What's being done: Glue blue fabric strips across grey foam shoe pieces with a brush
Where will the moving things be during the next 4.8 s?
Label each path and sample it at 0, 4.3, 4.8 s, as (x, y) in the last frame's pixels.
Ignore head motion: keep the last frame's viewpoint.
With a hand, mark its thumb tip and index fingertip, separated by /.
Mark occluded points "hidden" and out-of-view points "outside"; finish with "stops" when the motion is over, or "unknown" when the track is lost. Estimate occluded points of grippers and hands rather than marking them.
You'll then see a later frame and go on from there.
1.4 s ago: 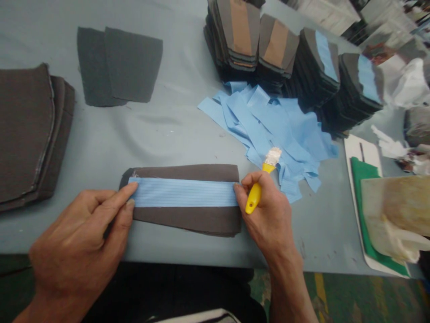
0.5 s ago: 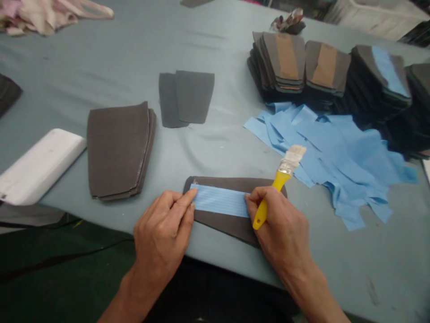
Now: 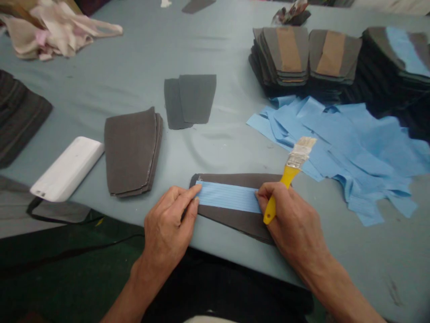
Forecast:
yellow-handled glue brush: (288, 179) (226, 86) (231, 142)
thin dark grey shoe piece: (197, 98) (194, 99) (184, 139)
right hand: (265, 194)/(262, 200) (208, 94)/(216, 97) (204, 144)/(213, 152)

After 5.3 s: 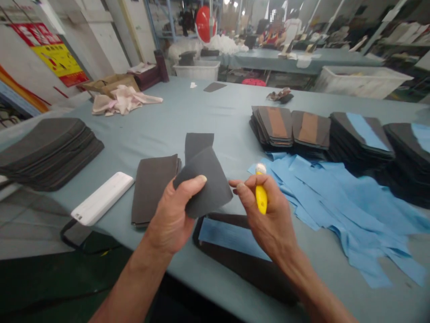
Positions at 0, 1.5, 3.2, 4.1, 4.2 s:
yellow-handled glue brush: (261, 190) (339, 244) hidden (264, 237) (263, 239)
thin dark grey shoe piece: (207, 182) (245, 249) (260, 253) stops
left hand: (209, 176)/(208, 174) (214, 228)/(201, 239) (196, 227)/(193, 225) (233, 268)/(241, 257) (231, 265)/(240, 258)
right hand: (237, 184)/(243, 191) (299, 241)/(308, 251) unknown

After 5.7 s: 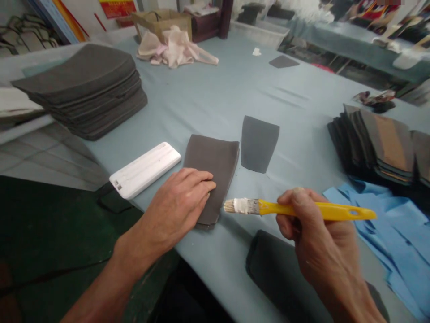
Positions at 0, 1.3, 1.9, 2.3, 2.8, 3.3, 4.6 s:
yellow-handled glue brush: (296, 210) (275, 192) (271, 169) (268, 147) (261, 125) (288, 108) (263, 115)
left hand: (209, 193)/(218, 188) (204, 191)/(215, 188) (200, 191)/(215, 187) stops
right hand: (288, 186)/(276, 205) (257, 170)/(257, 198) (258, 150)/(253, 173) (257, 128)/(255, 153) (254, 109)/(250, 133) (275, 90)/(264, 118) (259, 101)/(254, 120)

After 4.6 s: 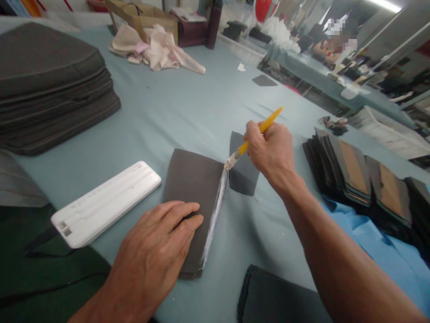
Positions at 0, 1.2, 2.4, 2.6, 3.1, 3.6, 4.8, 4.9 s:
yellow-handled glue brush: (254, 138) (197, 180) (194, 186) (196, 173) (200, 154) (205, 134) (204, 146) (207, 140)
left hand: (187, 228)/(203, 221) (201, 241)/(204, 218) (205, 242)/(206, 219) (203, 243)/(205, 220) stops
right hand: (251, 124)/(246, 143) (176, 154)/(192, 185) (172, 173)/(201, 199) (175, 160)/(199, 182) (184, 145)/(197, 165) (192, 126)/(197, 144) (188, 140)/(193, 153) (194, 133)/(197, 146)

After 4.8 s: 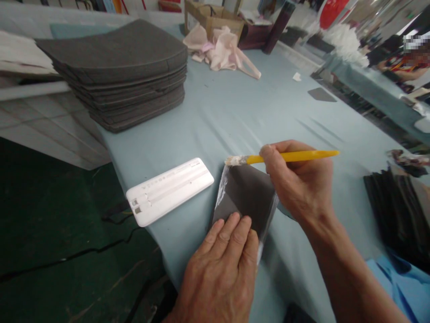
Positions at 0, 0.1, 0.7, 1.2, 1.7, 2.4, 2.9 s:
yellow-handled glue brush: (279, 157) (284, 151) (398, 272) outside (280, 259) (284, 265) (304, 304)
left hand: (253, 258)/(258, 236) (254, 260)/(258, 236) (252, 236)/(254, 233) (291, 189)/(259, 204) unknown
right hand: (262, 147)/(262, 161) (269, 141)/(267, 155) outside/(420, 275) (343, 303)/(312, 302) (266, 243)/(250, 233) (274, 240)/(254, 247) (284, 267)/(260, 276)

